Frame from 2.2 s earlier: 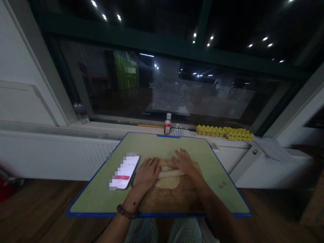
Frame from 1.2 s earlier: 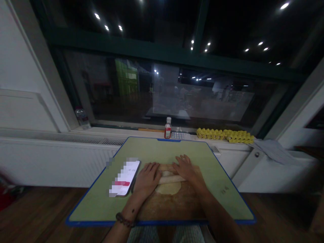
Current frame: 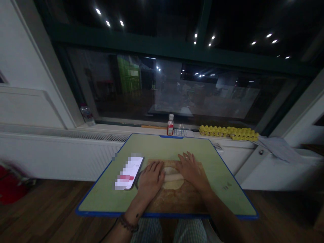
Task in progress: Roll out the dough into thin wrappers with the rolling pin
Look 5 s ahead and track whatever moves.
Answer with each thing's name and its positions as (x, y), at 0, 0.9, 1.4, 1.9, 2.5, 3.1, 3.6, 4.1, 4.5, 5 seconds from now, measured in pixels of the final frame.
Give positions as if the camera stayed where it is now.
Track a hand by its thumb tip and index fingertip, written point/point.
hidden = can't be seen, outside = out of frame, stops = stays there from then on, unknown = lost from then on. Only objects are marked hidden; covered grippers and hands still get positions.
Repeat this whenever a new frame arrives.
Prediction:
wooden rolling pin: (173, 178) (173, 184) (173, 186) (172, 190) (172, 186) (172, 179) (173, 176) (173, 175) (174, 180) (174, 181)
left hand: (162, 171)/(163, 163) (163, 185)/(166, 174) (164, 189)/(166, 178) (163, 195)/(167, 181) (165, 191)/(167, 177) (165, 172)/(165, 164) (164, 169)/(165, 163) (164, 169)/(164, 162) (170, 182)/(167, 173) (173, 187)/(169, 173)
right hand: (179, 165)/(177, 161) (180, 174)/(177, 167) (181, 176)/(177, 168) (182, 180)/(177, 170) (180, 177)/(176, 169) (177, 166)/(175, 161) (175, 161)/(173, 158) (174, 158)/(171, 156) (173, 163)/(169, 159) (174, 164)/(171, 158)

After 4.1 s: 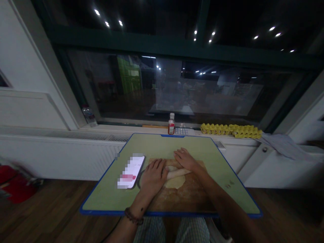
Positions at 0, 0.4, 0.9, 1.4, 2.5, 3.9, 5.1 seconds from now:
left hand: (166, 168)/(166, 161) (171, 181)/(168, 172) (175, 186)/(170, 172) (169, 172)/(165, 163) (171, 182)/(169, 168) (171, 179)/(169, 170) (170, 171)/(172, 161)
right hand: (175, 156)/(173, 155) (175, 162)/(171, 158) (175, 163)/(173, 157) (174, 155)/(172, 152) (178, 179)/(176, 167) (182, 173)/(180, 172) (181, 165)/(179, 159)

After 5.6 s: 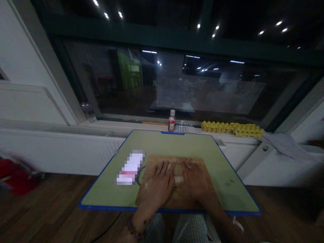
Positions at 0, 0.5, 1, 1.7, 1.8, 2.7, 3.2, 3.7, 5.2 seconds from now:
wooden rolling pin: (176, 180) (176, 179) (176, 177) (168, 191) (169, 192) (191, 156) (190, 157) (189, 158) (187, 160)
left hand: (171, 177)/(174, 165) (169, 173)/(170, 161) (169, 170)/(169, 159) (180, 189)/(180, 172) (180, 194)/(181, 175) (172, 188)/(167, 164) (175, 183)/(169, 165) (172, 178)/(169, 168) (176, 189)/(173, 170)
right hand: (184, 171)/(180, 164) (184, 168)/(181, 160) (184, 167)/(180, 160) (188, 183)/(184, 169) (188, 185)/(184, 171) (197, 167)/(192, 163) (193, 170)/(192, 164) stops

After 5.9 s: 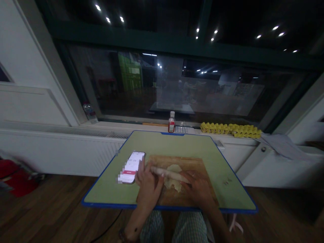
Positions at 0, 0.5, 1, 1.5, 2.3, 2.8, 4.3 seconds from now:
wooden rolling pin: (173, 175) (173, 179) (172, 184) (173, 178) (173, 177) (172, 186) (171, 189)
left hand: (160, 174)/(152, 163) (163, 167)/(166, 162) (161, 177)/(163, 164) (163, 168)/(166, 160) (164, 165)/(165, 158) (164, 179)/(166, 167) (166, 187)/(170, 175)
right hand: (183, 181)/(179, 174) (184, 174)/(179, 168) (184, 179)/(179, 168) (183, 172)/(178, 163) (182, 167)/(180, 160) (183, 177)/(180, 168) (181, 184)/(178, 175)

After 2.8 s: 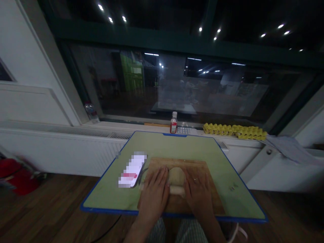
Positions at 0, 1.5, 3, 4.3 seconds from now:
left hand: (166, 183)/(169, 170) (169, 191)/(173, 178) (174, 181)/(175, 173) (174, 190)/(176, 176)
right hand: (186, 181)/(184, 171) (184, 188)/(181, 178) (185, 176)/(181, 170) (182, 194)/(178, 184)

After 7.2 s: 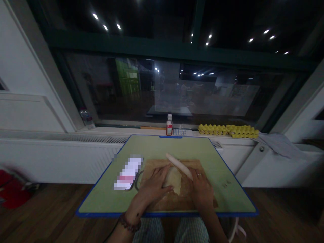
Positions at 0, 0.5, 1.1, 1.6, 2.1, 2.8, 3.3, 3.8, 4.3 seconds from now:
wooden rolling pin: (184, 169) (185, 170) (184, 170) (184, 171) (186, 171) (188, 172) (191, 176) stops
flattened piece of dough: (173, 181) (171, 179) (172, 182) (173, 181) (170, 187) (168, 193) (166, 182) (172, 180) (173, 181)
left hand: (171, 187)/(172, 166) (172, 183)/(164, 168) (177, 192)/(174, 171) (178, 186)/(174, 172) (177, 183)/(165, 175) (169, 176)/(166, 177) (160, 170)/(162, 175) (168, 171)/(171, 175) (171, 172)/(172, 179)
right hand: (194, 178)/(190, 170) (193, 179)/(189, 170) (193, 179)/(189, 171) (193, 180)/(189, 171) (193, 178)/(191, 169) (192, 178)/(191, 170) (173, 183)/(170, 183) (180, 175)/(175, 176) (179, 178)/(176, 180)

